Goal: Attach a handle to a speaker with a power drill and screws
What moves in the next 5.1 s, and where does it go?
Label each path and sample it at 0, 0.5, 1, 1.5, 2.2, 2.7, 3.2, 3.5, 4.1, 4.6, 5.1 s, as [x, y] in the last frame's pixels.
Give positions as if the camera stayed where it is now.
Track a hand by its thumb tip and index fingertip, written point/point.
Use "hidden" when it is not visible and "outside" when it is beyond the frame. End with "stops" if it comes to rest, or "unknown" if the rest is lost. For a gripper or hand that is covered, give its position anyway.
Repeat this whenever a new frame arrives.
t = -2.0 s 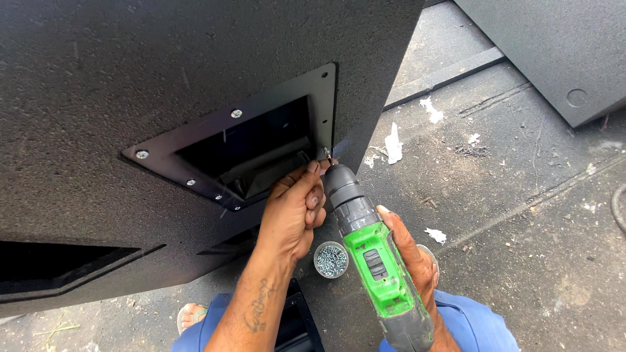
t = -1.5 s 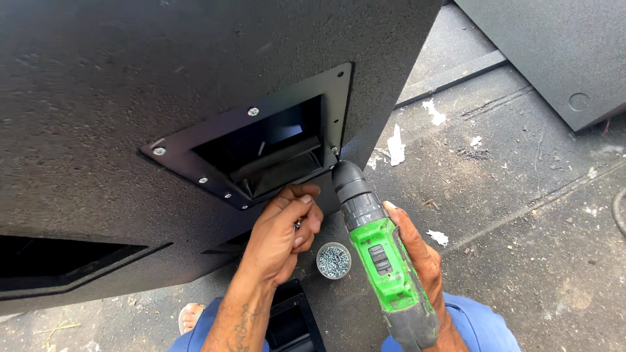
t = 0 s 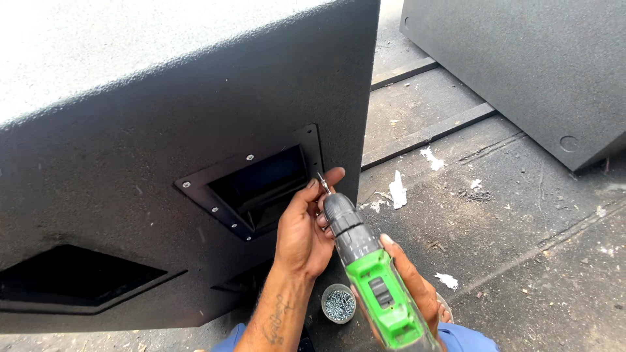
green cordless drill: [377, 284] [377, 278] [384, 277] [384, 278] [382, 260] [402, 287] [406, 308] [411, 307] [394, 273] [396, 256] [408, 251]
silver screw: [320, 177] [318, 169] [321, 168] [320, 168] [317, 164] stops
silver screw: hidden hidden hidden hidden hidden hidden [316, 206] [316, 205] [323, 145] [317, 137] [318, 136]
left hand: [316, 180]/[342, 172] [316, 173]/[339, 168] [317, 178]/[344, 171] [314, 255]/[328, 236] [301, 264]/[312, 268] [292, 226]/[292, 227] [304, 183]/[323, 177] [305, 182]/[325, 177] [318, 149]/[346, 144] [316, 146]/[337, 136] [313, 181]/[330, 185]
right hand: [354, 282]/[389, 243] [356, 291]/[376, 242] [352, 285]/[389, 233] [361, 280]/[390, 231] [377, 261]/[387, 216] [376, 291]/[404, 243] [376, 319]/[402, 253] [378, 321]/[404, 252] [371, 278]/[402, 226] [366, 261]/[397, 210] [370, 259]/[404, 194]

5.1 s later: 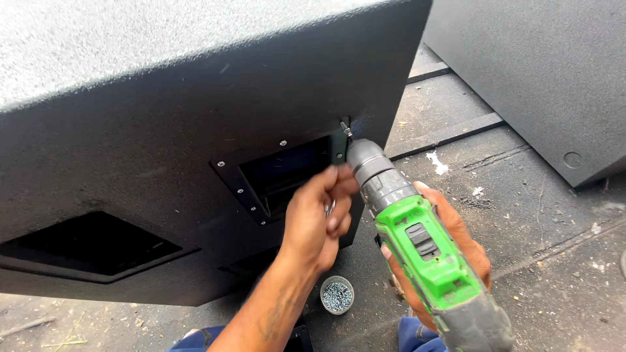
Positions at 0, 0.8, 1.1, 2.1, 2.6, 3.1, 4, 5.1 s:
green cordless drill: [423, 242] [426, 236] [422, 227] hidden hidden outside [442, 272] [496, 245]
left hand: [333, 170]/[349, 175] [301, 258]/[317, 260] [307, 269]/[321, 265] [318, 335]/[318, 341] [320, 338]/[317, 339] [288, 312]/[289, 316] [284, 300]/[291, 300] [305, 278]/[306, 278]
right hand: [384, 248]/[423, 189] [408, 200]/[427, 185] [385, 220]/[421, 173] unknown

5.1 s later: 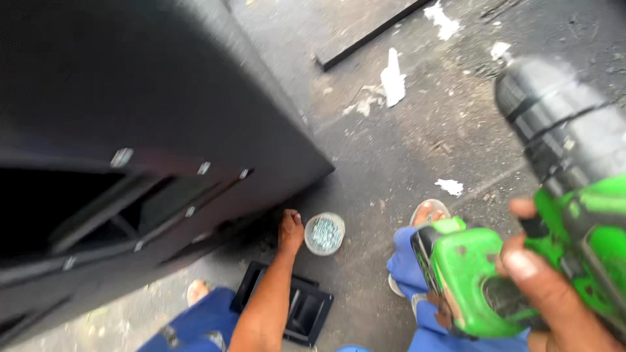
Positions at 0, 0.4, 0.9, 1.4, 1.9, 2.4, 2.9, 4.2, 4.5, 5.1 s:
green cordless drill: [548, 215] [457, 268] [431, 240] [450, 280] [481, 265] [491, 258] [495, 297] [280, 345] outside [274, 298]
black recessed speaker handle: [298, 309] [298, 309] [291, 313] [245, 240] [234, 218] [231, 221] [217, 235] stops
silver screw: hidden hidden hidden hidden hidden hidden hidden [214, 285] [220, 289] [252, 235]
left hand: [296, 214]/[297, 212] [258, 267]/[261, 273] [310, 310]/[293, 302] [256, 242]/[246, 245] [247, 217]/[238, 218] [239, 221]/[230, 221] [233, 288]/[250, 275] [201, 294]/[211, 288] [210, 295]/[221, 293] [251, 242]/[262, 235]
right hand: [512, 249]/[514, 206] [506, 244]/[495, 182] [471, 178]/[471, 157] [465, 225]/[473, 188] [503, 213]/[508, 176] [475, 233]/[492, 200] [449, 306]/[465, 260] outside/[262, 309] outside/[256, 319] [289, 293]/[257, 283]

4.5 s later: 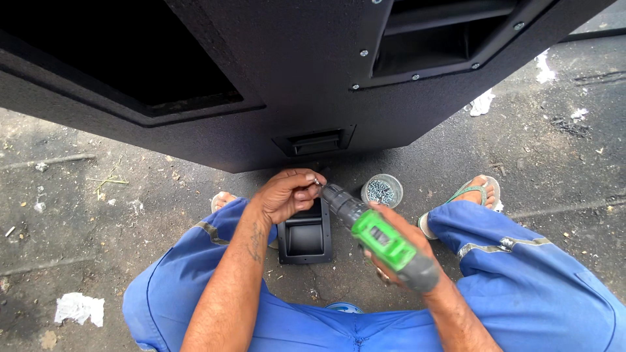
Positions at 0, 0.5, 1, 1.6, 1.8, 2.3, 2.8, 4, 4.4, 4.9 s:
green cordless drill: [379, 238] [338, 218] [333, 210] [333, 208] [330, 208] [331, 208] [330, 207] [342, 221] [371, 233] [387, 227]
silver screw: [317, 182] [321, 165] [320, 159] [319, 154] [319, 153] [320, 153] [320, 153] [321, 154] hidden hidden
left hand: [315, 180]/[324, 183] [323, 168]/[333, 168] [322, 160]/[331, 161] [311, 169]/[314, 178] [317, 178]/[319, 199] [315, 182]/[326, 201] [318, 177]/[328, 197] [313, 182]/[311, 172] [308, 165]/[306, 157] [313, 167]/[312, 160]
right hand: [367, 256]/[373, 206] [353, 220]/[327, 200] [345, 209]/[324, 192] [345, 205]/[323, 189] [344, 206]/[323, 190] [343, 205]/[322, 189] [343, 204]/[323, 187] [358, 234]/[337, 194] [368, 255]/[372, 203] [375, 247]/[382, 194]

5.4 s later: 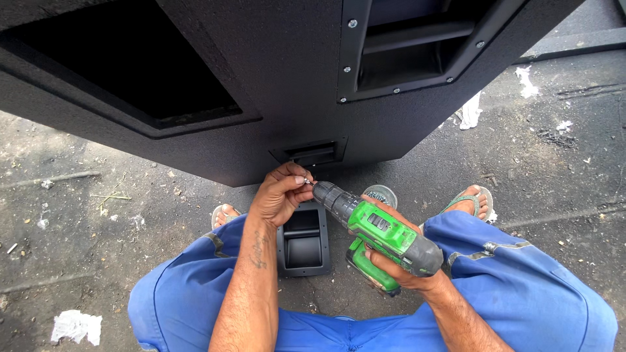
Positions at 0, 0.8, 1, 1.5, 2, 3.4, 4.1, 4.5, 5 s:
green cordless drill: [379, 231] [330, 226] [329, 222] [328, 223] [326, 222] [324, 219] [332, 212] [491, 234] outside
silver screw: [307, 181] [311, 156] [312, 153] [309, 150] [310, 150] [309, 149] [307, 143] stops
left hand: [305, 180]/[304, 175] [310, 161]/[310, 155] [310, 157]/[308, 153] [340, 193]/[329, 199] [333, 188]/[326, 200] [334, 181]/[329, 197] [312, 168]/[338, 190] [368, 199]/[371, 201] [365, 220]/[365, 218]
right hand: [368, 251]/[365, 198] [343, 218]/[325, 200] [344, 213]/[323, 196] [339, 212]/[323, 199] [341, 212]/[324, 195] [342, 209]/[321, 190] [345, 200]/[327, 183] [495, 233]/[507, 178] [593, 259]/[584, 231]

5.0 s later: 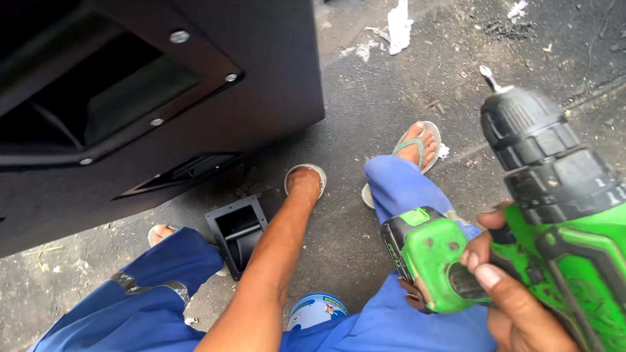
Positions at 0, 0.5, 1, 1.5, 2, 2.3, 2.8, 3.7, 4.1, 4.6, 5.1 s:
green cordless drill: [548, 225] [529, 224] [487, 226] [345, 263] [260, 283] [249, 285] [241, 284] [246, 259] [260, 250] [250, 235] [243, 232]
handful of silver screws: hidden hidden [282, 192] [238, 217] [184, 236] [170, 239] [177, 234] [173, 213] [200, 204] [227, 181] [223, 177]
left hand: [310, 191]/[311, 188] [290, 198]/[295, 196] [281, 183]/[288, 184] [246, 200]/[255, 191] [170, 221]/[190, 206] [149, 222]/[171, 212] [159, 216]/[177, 205] [162, 190]/[170, 186] [195, 180]/[210, 180] [223, 162]/[233, 158] [220, 157]/[229, 153]
right hand: [486, 272]/[484, 222] [460, 253]/[469, 229] [422, 237]/[441, 200] [319, 277]/[327, 212] [249, 300]/[229, 242] [242, 301]/[233, 249] [238, 300]/[228, 247] [222, 284]/[225, 256] [237, 262]/[242, 242] [226, 236]/[217, 235] [211, 235]/[204, 234]

